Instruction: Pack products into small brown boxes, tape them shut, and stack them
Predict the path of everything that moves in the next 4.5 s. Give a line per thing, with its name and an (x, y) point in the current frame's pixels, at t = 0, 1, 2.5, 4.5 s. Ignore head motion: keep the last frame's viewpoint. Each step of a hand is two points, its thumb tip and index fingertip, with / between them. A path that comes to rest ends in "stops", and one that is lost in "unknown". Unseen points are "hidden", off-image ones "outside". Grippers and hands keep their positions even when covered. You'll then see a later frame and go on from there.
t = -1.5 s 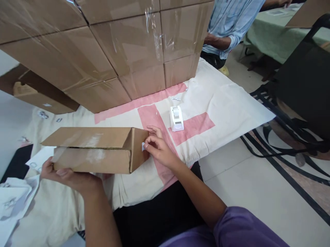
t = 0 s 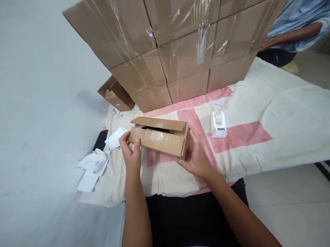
left hand: (137, 139)/(127, 131) (139, 132)/(143, 130) (146, 146)/(139, 141) (146, 148)/(146, 147)
right hand: (175, 160)/(190, 129) (177, 135)/(177, 134) (177, 139)/(187, 132) unknown

